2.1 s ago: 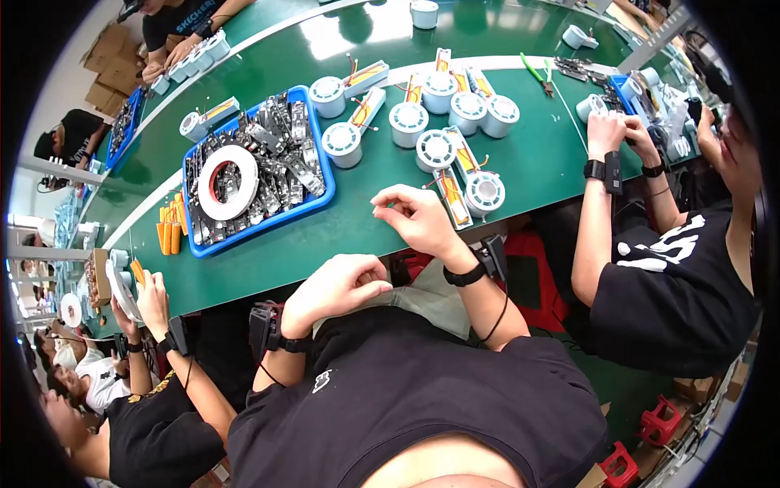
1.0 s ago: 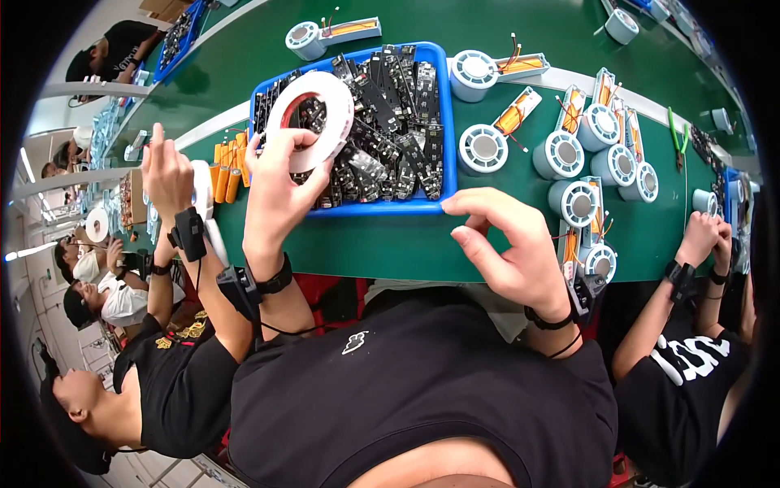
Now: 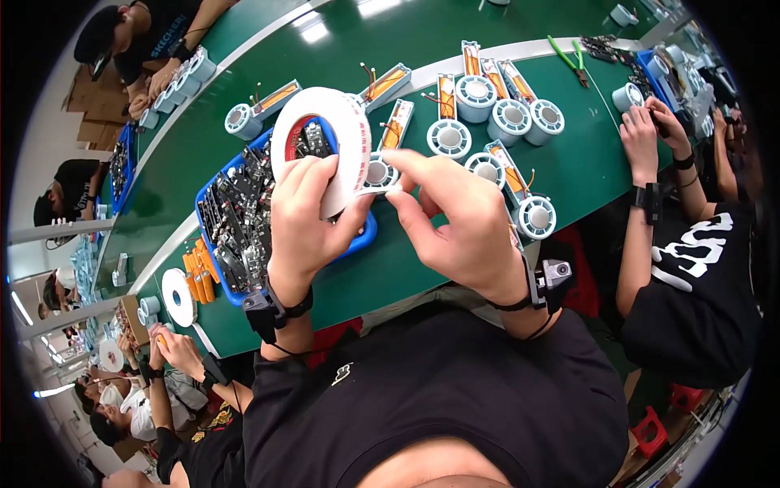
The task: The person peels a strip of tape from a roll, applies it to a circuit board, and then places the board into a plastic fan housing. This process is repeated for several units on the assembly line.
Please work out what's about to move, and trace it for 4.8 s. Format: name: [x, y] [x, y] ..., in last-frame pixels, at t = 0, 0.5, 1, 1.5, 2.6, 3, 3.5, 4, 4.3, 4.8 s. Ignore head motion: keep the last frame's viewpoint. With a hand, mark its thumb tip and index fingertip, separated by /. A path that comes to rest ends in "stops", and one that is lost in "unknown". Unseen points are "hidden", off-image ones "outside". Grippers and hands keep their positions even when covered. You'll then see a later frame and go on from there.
white tape roll with red core: [321, 150] [252, 176] [267, 169] [269, 167] [260, 143] [221, 191] [258, 160] [269, 163] stops
light blue fan housing with battery: [378, 90] [378, 90] [378, 90] [378, 90] [378, 90] [378, 90] [378, 90] [378, 90] [367, 104] [356, 86]
left hand: [369, 192]/[341, 161] [312, 198]/[275, 185] [312, 187]/[283, 178] [310, 183]/[290, 175] [302, 175]/[278, 147] [259, 205]/[235, 189] [292, 176]/[264, 164] [307, 177]/[285, 163] [307, 175]/[283, 162] [303, 161]/[270, 145]
right hand: [396, 197]/[394, 172] [323, 44]/[321, 7] [320, 64]/[326, 61] [352, 37]/[359, 32] [321, 194]/[326, 181] [353, 19]/[356, 19] [401, 44]/[404, 41] [401, 73]/[402, 62] [406, 67]/[405, 60] [390, 58]/[393, 52]

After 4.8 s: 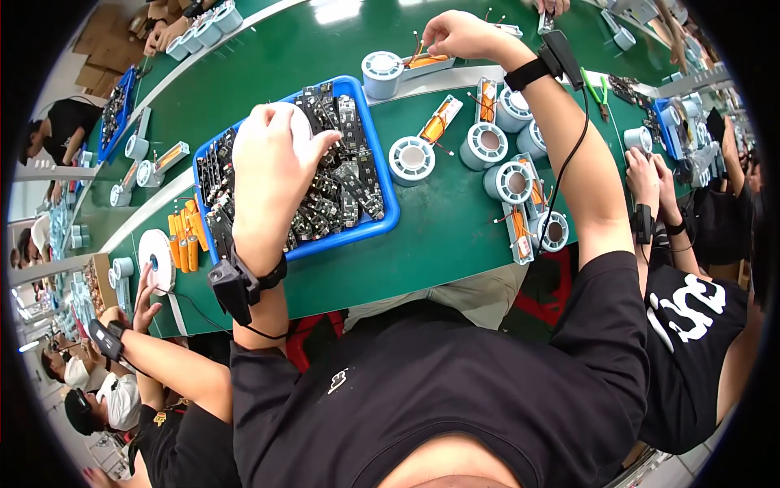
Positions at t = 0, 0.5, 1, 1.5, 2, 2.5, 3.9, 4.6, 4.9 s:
white tape roll with red core: [290, 126] [266, 144] stops
light blue fan housing with battery: [401, 68] [424, 82] [427, 82] [430, 83] [436, 82] [457, 75] [482, 79] stops
left hand: [330, 133]/[295, 109] [414, 103]/[400, 80] [416, 103]/[407, 76] [416, 101]/[408, 74] [419, 100]/[411, 74] [441, 93]/[426, 69] [366, 181]/[352, 137] [422, 167]/[400, 137] [415, 162]/[387, 129]
right hand: [433, 50]/[435, 45] [446, 63]/[449, 59] [446, 71]/[449, 60] [436, 58]/[438, 46] [458, 39]/[460, 22] [615, 190]/[614, 177] [515, 245]/[536, 205] [552, 198]/[578, 186] [532, 218]/[551, 201]

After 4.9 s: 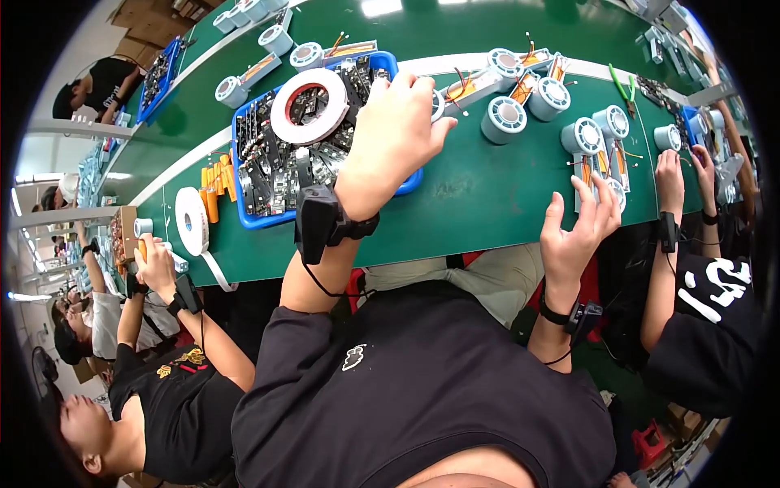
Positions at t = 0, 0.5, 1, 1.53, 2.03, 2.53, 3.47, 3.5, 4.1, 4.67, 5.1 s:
white tape roll with red core: [310, 106] [310, 106] [314, 100] [355, 95] [351, 81] [408, 2] [440, 15] [441, 15] [465, 11] [480, 6] outside
light blue fan housing with battery: [456, 96] [488, 122] [487, 130] stops
light blue fan housing with battery: [327, 54] [327, 54] [327, 54] [327, 54] [327, 54] [442, 37] [482, 32] [483, 32] [506, 31] [524, 27] [525, 28]
left hand: [451, 128]/[426, 96] [521, 163]/[485, 129] [335, 131]/[323, 105] [394, 135]/[374, 109] [400, 116]/[375, 92] [428, 39]/[423, 15] [467, 46]/[452, 31] [469, 46]/[454, 31] [491, 47]/[481, 31] [506, 42]/[494, 24] outside
right hand: [561, 197]/[579, 180] [526, 190]/[528, 172] [465, 161]/[457, 140] [411, 124]/[400, 100] [424, 89]/[427, 81] [488, 18]/[494, 16] [498, 30]/[502, 29] [500, 30]/[503, 29] [519, 30]/[527, 15] [541, 17]/[549, 6] [540, 38]/[539, 29]

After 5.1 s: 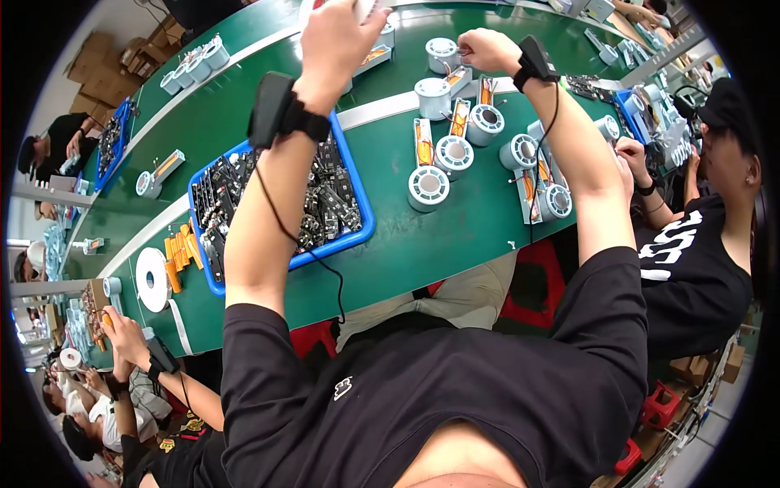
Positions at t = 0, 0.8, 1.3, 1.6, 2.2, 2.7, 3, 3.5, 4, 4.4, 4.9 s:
white tape roll with red core: [341, 10] [243, 134] [254, 129] [293, 141] [298, 137] [287, 120] [339, 99] [365, 95] [377, 86] [363, 88] [353, 101]
light blue fan housing with battery: [451, 54] [496, 76] [526, 94] stops
light blue fan housing with battery: [369, 57] [369, 57] [377, 123] [366, 155] [366, 155] [366, 155] [385, 159] [384, 158] [381, 159] [372, 163] [379, 163]
left hand: [390, 13]/[362, 7] [286, 142]/[267, 134] [298, 147]/[271, 114] [336, 168]/[305, 125] [352, 160]/[324, 135] [357, 126]/[318, 106] [387, 115]/[358, 95] [390, 121]/[363, 102] [385, 117]/[366, 105] [389, 119]/[370, 107] [395, 133]/[370, 109]
right hand: [467, 59]/[465, 50] [399, 59]/[367, 45] [346, 110]/[377, 94] [348, 108]/[358, 84] [365, 154]/[359, 138] [413, 140]/[405, 129] [413, 167]/[406, 165] [408, 167]/[404, 167] [395, 150]/[379, 140] [416, 170]/[405, 157] [400, 183]/[399, 165]

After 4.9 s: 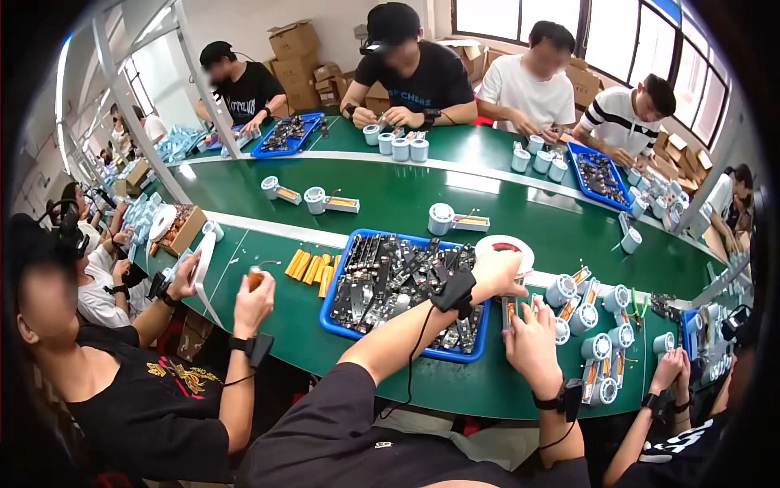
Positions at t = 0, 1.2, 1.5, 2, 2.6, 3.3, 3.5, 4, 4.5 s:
white tape roll with red core: [505, 256] [505, 251] [505, 249] [494, 263] [476, 281] [498, 286] [509, 283] [537, 284] [543, 272]
left hand: [521, 295]/[511, 268] [519, 290]/[510, 265] [525, 279]/[517, 257] [506, 295]/[503, 276] [495, 312]/[488, 292] [514, 343]/[517, 331] [521, 336]/[522, 324] [541, 348]/[540, 331] [546, 340]/[543, 329]
right hand: [509, 332]/[515, 319] [511, 303]/[520, 298] [518, 310]/[527, 305] [523, 326]/[525, 322] [492, 374]/[496, 354] [518, 392]/[546, 336] [507, 397]/[548, 339] [508, 389]/[553, 349] [520, 389]/[568, 342]

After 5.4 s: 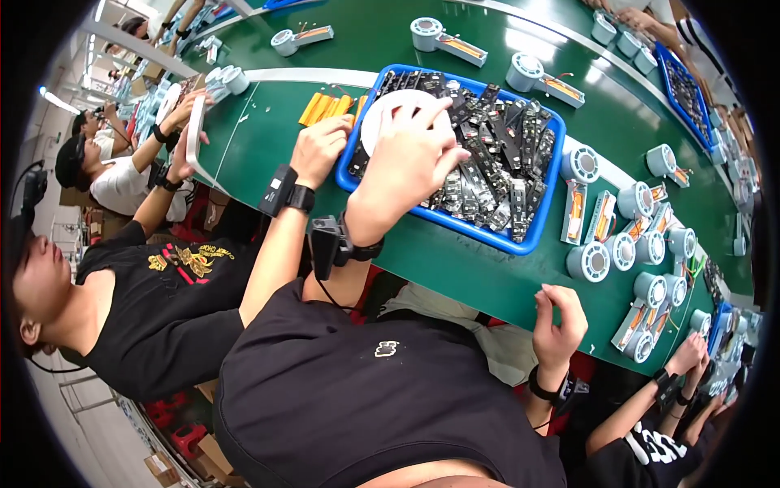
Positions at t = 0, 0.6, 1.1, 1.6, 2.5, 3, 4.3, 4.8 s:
white tape roll with red core: [406, 127] [406, 121] [576, 150] [504, 93] [484, 83] [517, 99] [490, 95] [494, 94]
light blue fan housing with battery: [667, 165] [667, 165] [667, 165] [700, 171] [650, 138] [650, 138] [653, 160] [662, 170]
left hand: [450, 149]/[448, 140] [414, 155]/[418, 129] [561, 183]/[566, 157] [502, 123]/[493, 98] [500, 129]/[491, 92] [534, 150]/[529, 102] [517, 144]/[506, 111] [513, 141]/[503, 111]
right hand: [548, 295]/[551, 286] [542, 285]/[546, 273] [694, 162]/[694, 143] [700, 156]/[696, 141] [656, 133]/[656, 119] [544, 161]/[543, 124] [679, 168]/[679, 172] [675, 180]/[689, 182]

